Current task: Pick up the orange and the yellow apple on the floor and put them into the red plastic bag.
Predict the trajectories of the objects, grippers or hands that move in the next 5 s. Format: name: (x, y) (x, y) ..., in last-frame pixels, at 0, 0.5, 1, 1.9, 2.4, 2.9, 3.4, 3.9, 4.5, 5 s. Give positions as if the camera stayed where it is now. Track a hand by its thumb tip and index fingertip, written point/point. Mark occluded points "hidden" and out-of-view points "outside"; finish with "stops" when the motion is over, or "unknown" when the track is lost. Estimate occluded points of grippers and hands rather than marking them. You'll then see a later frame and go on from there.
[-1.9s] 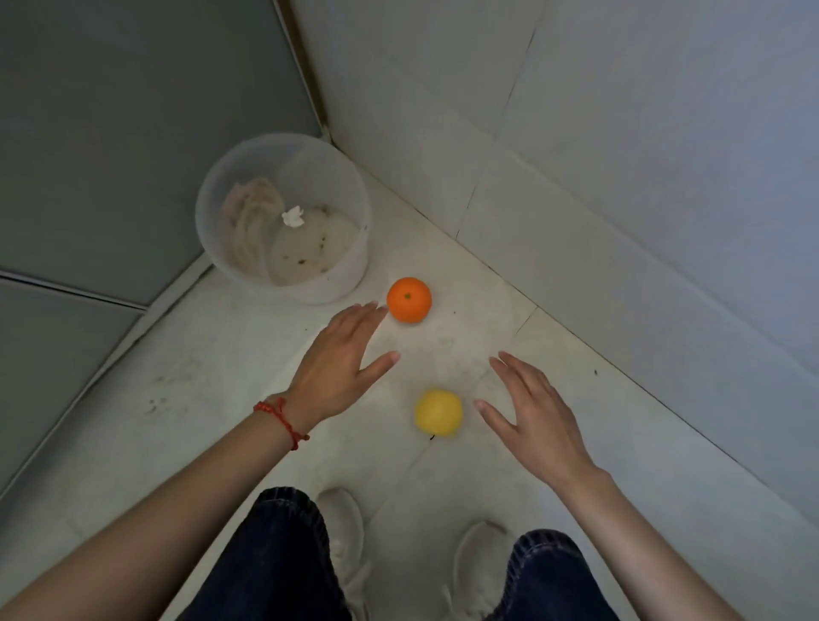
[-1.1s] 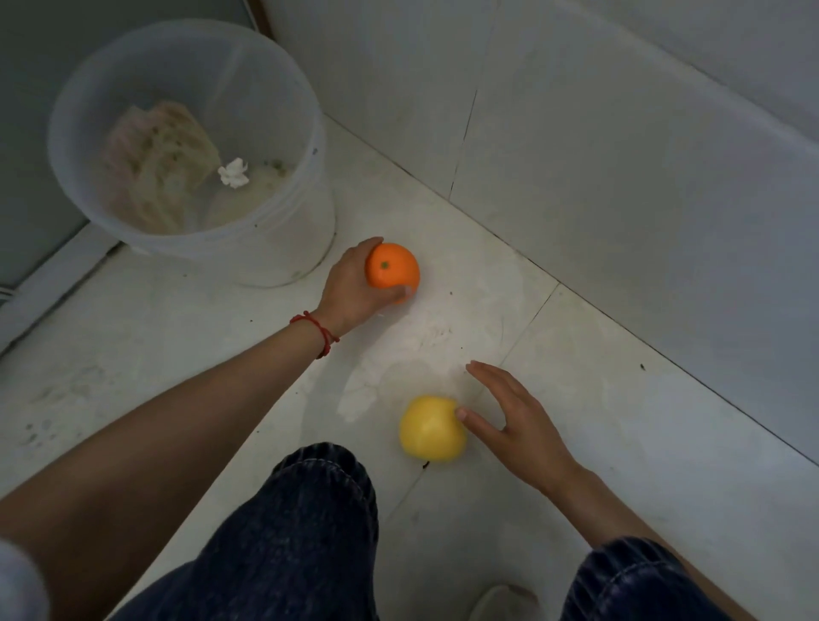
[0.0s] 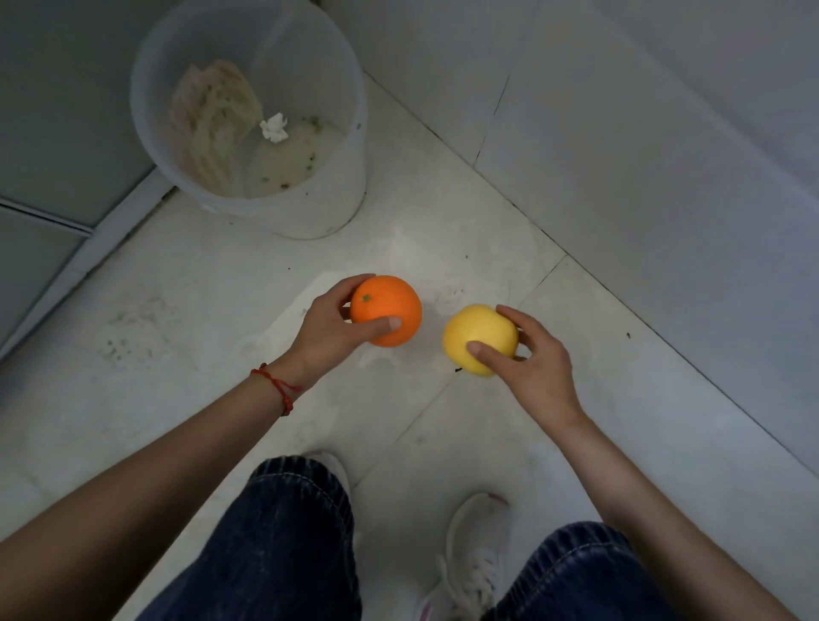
orange: (386, 310) (262, 292) hidden hidden hidden hidden hidden hidden hidden hidden
yellow apple: (480, 339) (585, 328) hidden hidden hidden hidden hidden hidden hidden hidden
left hand: (398, 318)/(379, 274) (301, 306)/(255, 234) unknown
right hand: (469, 344)/(494, 305) (552, 327)/(604, 260) unknown

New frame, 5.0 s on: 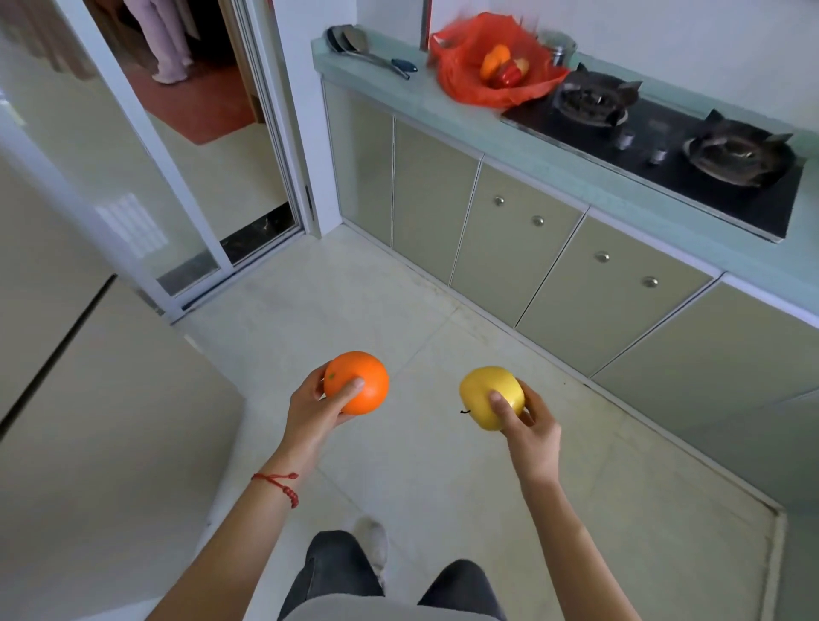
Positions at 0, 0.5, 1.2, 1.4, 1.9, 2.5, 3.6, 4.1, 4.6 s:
orange: (357, 383) (354, 248) (355, 141) (350, 114) (371, 76) (424, 53) (478, 51) stops
yellow apple: (491, 397) (457, 254) (432, 130) (420, 114) (425, 95) (473, 81) (498, 56) (500, 67) (499, 63)
left hand: (364, 377)/(344, 359) (358, 248)/(340, 246) (355, 145)/(343, 148) (352, 120)/(342, 122) (375, 81)/(372, 93) (429, 57)/(425, 72) (482, 60)/(479, 65) (489, 55)/(482, 73) (485, 64)/(475, 68)
right hand: (492, 393)/(507, 379) (455, 255)/(472, 254) (432, 129)/(443, 145) (421, 115)/(434, 127) (429, 106)/(441, 109) (475, 91)/(486, 97) (499, 62)/(514, 73) (500, 70)/(514, 87) (501, 66)/(519, 79)

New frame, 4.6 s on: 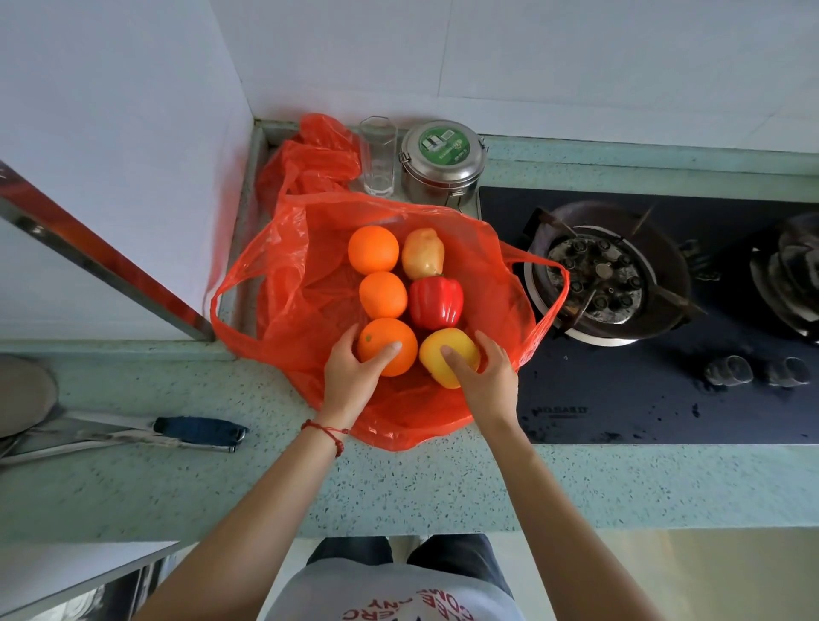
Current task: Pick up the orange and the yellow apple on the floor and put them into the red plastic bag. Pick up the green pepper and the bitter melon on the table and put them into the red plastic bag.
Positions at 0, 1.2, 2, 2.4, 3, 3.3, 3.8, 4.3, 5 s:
orange: (386, 347) (406, 348) stops
left hand: (398, 340)/(360, 321) (584, 502)/(573, 446) outside outside outside outside outside outside outside
right hand: (445, 343)/(478, 325) (674, 587)/(711, 578) outside outside outside outside outside outside outside

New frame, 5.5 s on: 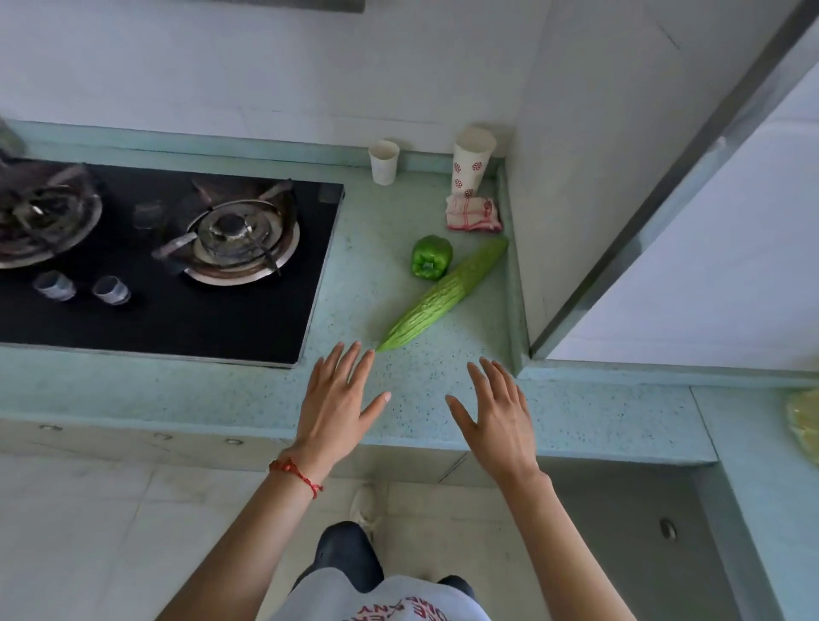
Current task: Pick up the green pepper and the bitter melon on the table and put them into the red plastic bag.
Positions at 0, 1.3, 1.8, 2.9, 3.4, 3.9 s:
green bell pepper: (431, 257) (433, 254) (415, 257) (300, 303) (188, 430) outside
green bitter melon: (444, 294) (442, 296) (442, 299) (390, 307) (302, 371) (102, 559)
left hand: (390, 381)/(367, 362) (442, 238)/(430, 249) (421, 243)/(411, 247) (291, 290)/(287, 300) (173, 432)/(174, 436) outside
right hand: (449, 390)/(469, 374) (464, 271)/(462, 285) (453, 269)/(454, 287) (382, 280)/(386, 281) (275, 350)/(271, 346) (17, 581)/(10, 568)

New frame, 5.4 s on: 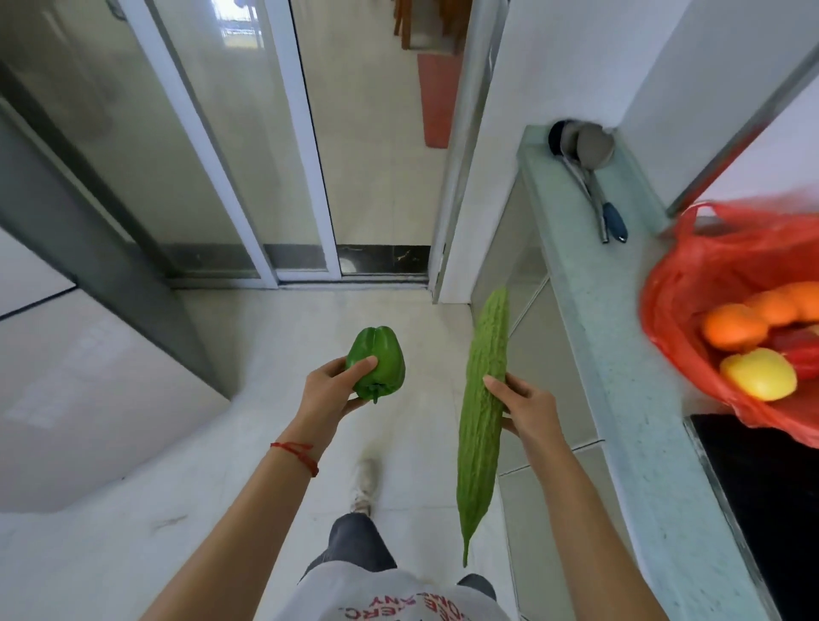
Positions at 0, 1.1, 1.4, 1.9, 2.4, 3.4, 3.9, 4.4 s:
green bell pepper: (376, 362) (612, 277) (639, 263) (668, 227) (665, 215) (700, 224) (809, 287) (815, 331)
green bitter melon: (482, 412) (670, 354) (697, 321) (716, 270) (714, 268) (703, 279) stops
left hand: (373, 359)/(371, 360) (617, 269)/(604, 270) (643, 255)/(629, 259) (676, 217)/(663, 225) (670, 207)/(661, 214) (705, 218)/(699, 219) outside/(813, 285) (815, 316)/(795, 321)
right hand: (483, 377)/(486, 368) (695, 336)/(698, 332) (719, 304)/(723, 300) (739, 251)/(741, 264) (730, 249)/(734, 265) (774, 258)/(781, 275) outside outside

